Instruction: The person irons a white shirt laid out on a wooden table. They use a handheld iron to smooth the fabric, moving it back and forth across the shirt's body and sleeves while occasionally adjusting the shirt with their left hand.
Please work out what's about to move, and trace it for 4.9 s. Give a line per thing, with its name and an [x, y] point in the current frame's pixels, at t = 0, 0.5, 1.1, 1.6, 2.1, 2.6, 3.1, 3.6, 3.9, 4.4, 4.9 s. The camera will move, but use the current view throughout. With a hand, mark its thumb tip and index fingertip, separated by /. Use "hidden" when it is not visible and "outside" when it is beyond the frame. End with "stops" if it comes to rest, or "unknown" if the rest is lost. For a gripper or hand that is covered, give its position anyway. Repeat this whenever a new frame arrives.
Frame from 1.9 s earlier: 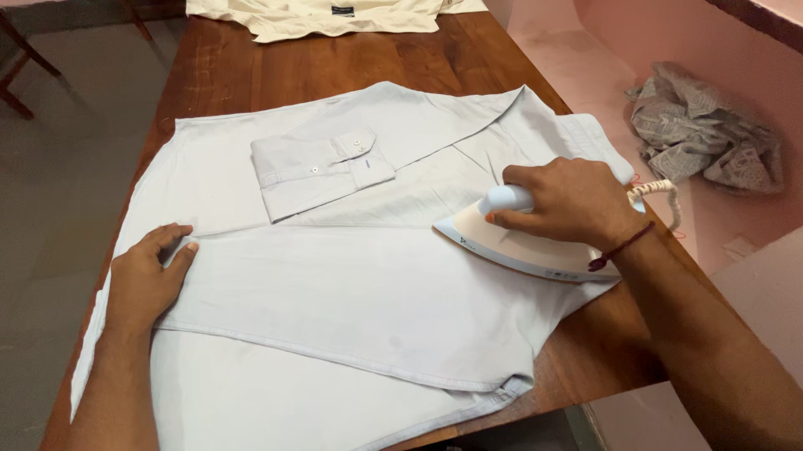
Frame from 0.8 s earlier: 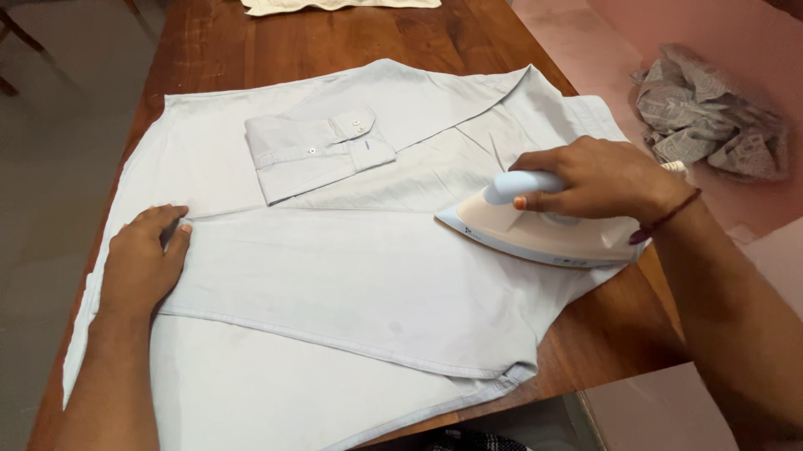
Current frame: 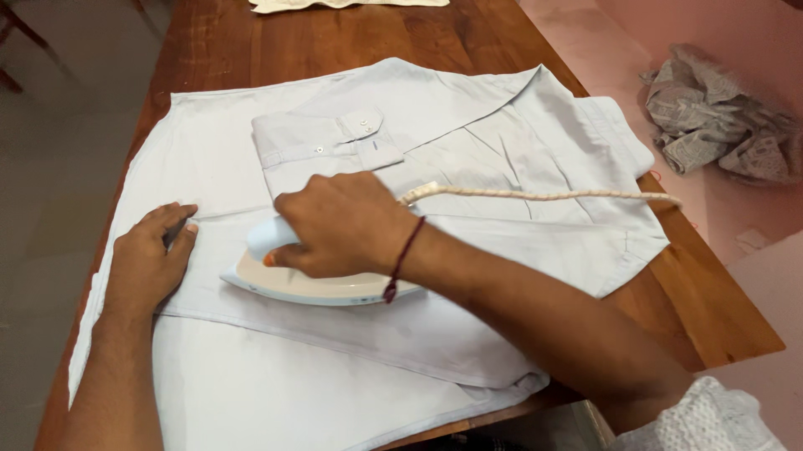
white and blue clothes iron: [321, 266] [312, 260] [348, 282] [371, 272] [407, 256] [432, 270] [460, 248] [480, 229] [492, 259] [512, 250] [516, 227]
right hand: [270, 267]/[306, 230] [256, 252]/[289, 222] [303, 291]/[323, 254] [334, 280]/[348, 242] [369, 262]/[383, 229] [408, 281]/[411, 241] [433, 259]/[438, 222] [453, 231]/[466, 200] [490, 276]/[468, 232] [507, 268]/[486, 223] [497, 237]/[500, 196]

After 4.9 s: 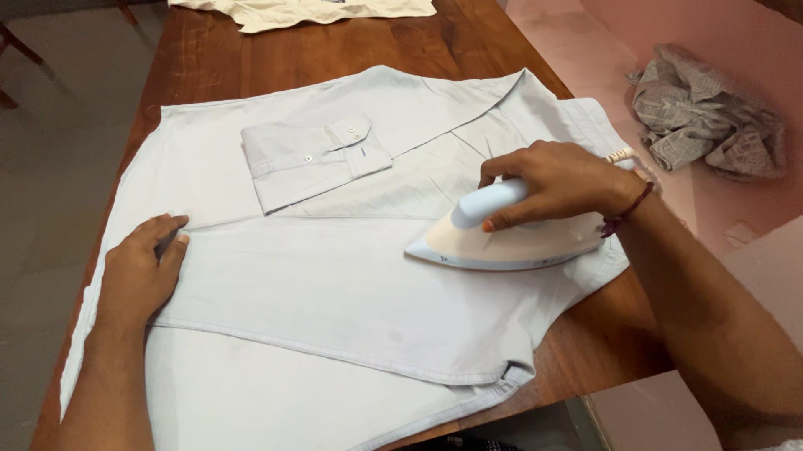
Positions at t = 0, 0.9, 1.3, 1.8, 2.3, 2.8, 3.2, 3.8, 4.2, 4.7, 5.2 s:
white and blue clothes iron: [507, 228] [542, 103] [520, 119] stops
left hand: [185, 238]/[184, 221] [190, 238]/[189, 222] [207, 239]/[198, 211] [201, 245]/[210, 232] [199, 390]/[224, 370] [234, 315]/[227, 296] [214, 285]/[194, 252] [208, 270]/[184, 237] [208, 266]/[184, 232] [206, 257]/[183, 223] [199, 284]/[174, 255]
right hand: [487, 238]/[489, 198] [627, 71]/[562, 96] [605, 99]/[539, 106] [605, 106]/[539, 106] [560, 124]/[563, 88] [419, 270]/[418, 256] [528, 366]/[548, 365] [378, 240]/[371, 202] [369, 223]/[375, 181] [375, 253]/[368, 209] [390, 303]/[365, 256]

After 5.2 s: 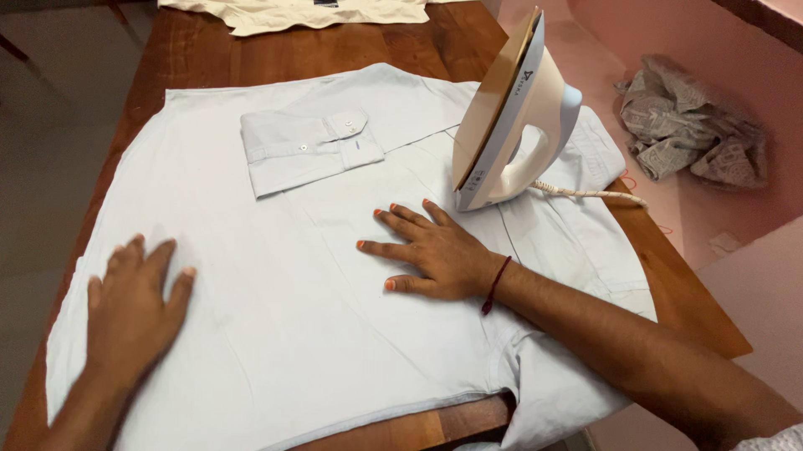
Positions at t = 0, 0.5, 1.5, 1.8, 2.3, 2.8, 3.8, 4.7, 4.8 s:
white and blue clothes iron: [514, 118] [514, 118] [514, 118] [514, 118] [514, 118] [514, 118] [315, 246] [284, 246] [288, 253]
left hand: [192, 271]/[167, 243] [198, 450]/[190, 383] [297, 257]/[283, 205] [263, 256]/[242, 214] [214, 252]/[194, 216] [214, 252]/[192, 216] [147, 237]/[146, 221] [160, 248]/[153, 222] [161, 248]/[154, 222]
right hand: [384, 289]/[360, 245] [384, 287]/[360, 245] [382, 289]/[359, 246] [383, 278]/[362, 242] [401, 236]/[399, 225] [580, 126]/[608, 79] [283, 243]/[285, 195] [230, 248]/[264, 220] [230, 254]/[271, 225]

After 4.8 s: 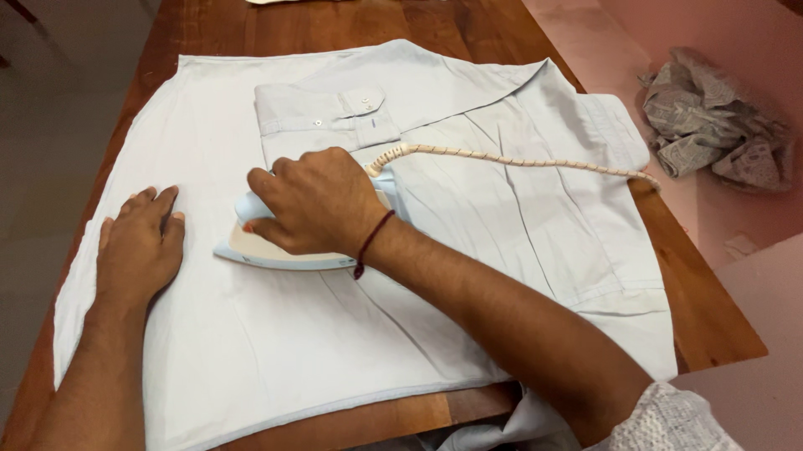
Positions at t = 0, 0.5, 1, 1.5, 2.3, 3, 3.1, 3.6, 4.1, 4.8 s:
white and blue clothes iron: [304, 229] [326, 257] [336, 204] [359, 253] [374, 208] [388, 205] [389, 206] [395, 232] [398, 217] [400, 207]
left hand: [178, 218]/[171, 191] [177, 216]/[172, 191] [181, 216]/[172, 191] [181, 217]/[171, 192] [198, 221]/[179, 191] stops
right hand: [246, 227]/[287, 199] [270, 271]/[316, 223] [272, 197]/[327, 179] [305, 263]/[351, 219] [312, 198]/[370, 182] [329, 196]/[383, 176] [330, 198]/[385, 178] [345, 238]/[392, 198] [341, 214]/[391, 184] [342, 199]/[393, 174]

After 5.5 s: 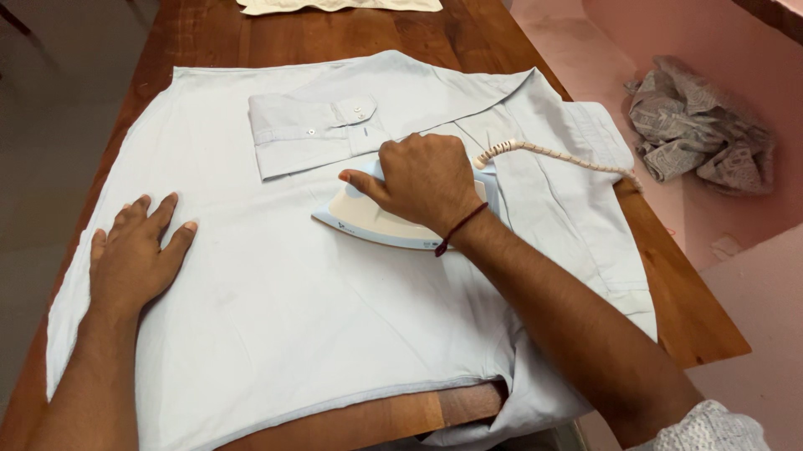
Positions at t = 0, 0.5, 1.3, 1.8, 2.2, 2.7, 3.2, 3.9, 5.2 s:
white and blue clothes iron: [404, 205] [413, 239] [432, 224] [466, 195] [477, 205] [507, 196] [533, 193] [530, 189] [535, 205]
right hand: [346, 178]/[408, 185] [364, 224]/[423, 212] [393, 185]/[435, 195] [433, 153]/[464, 162] [450, 167]/[478, 174] [480, 156]/[507, 162] [515, 146]/[529, 153] [509, 144]/[529, 153] [518, 159]/[534, 167]

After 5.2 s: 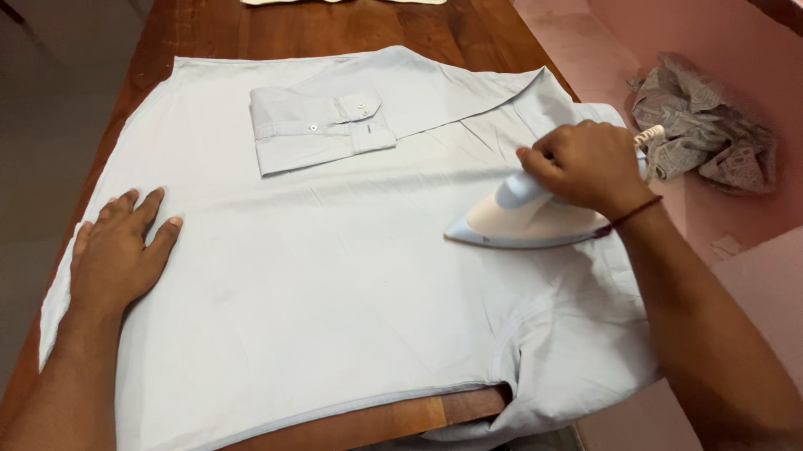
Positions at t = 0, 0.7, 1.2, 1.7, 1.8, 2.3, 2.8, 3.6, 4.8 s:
white and blue clothes iron: [540, 204] [535, 196] [544, 206] [543, 203] [535, 198] [330, 267] [287, 278] [336, 281] [376, 255]
left hand: [177, 223]/[158, 194] [179, 223]/[159, 194] [180, 223]/[160, 195] [179, 223]/[159, 195] [179, 224]/[157, 195] [153, 216]/[144, 201] [139, 203]/[135, 198] [165, 221]/[145, 198] [166, 223]/[146, 200]
right hand: [523, 157]/[539, 165] [520, 144]/[535, 153] [519, 191]/[536, 174] [534, 218]/[521, 175] [527, 210]/[513, 171] [303, 266]/[316, 230] [230, 287]/[257, 248] [306, 287]/[321, 243] [355, 268]/[359, 223]

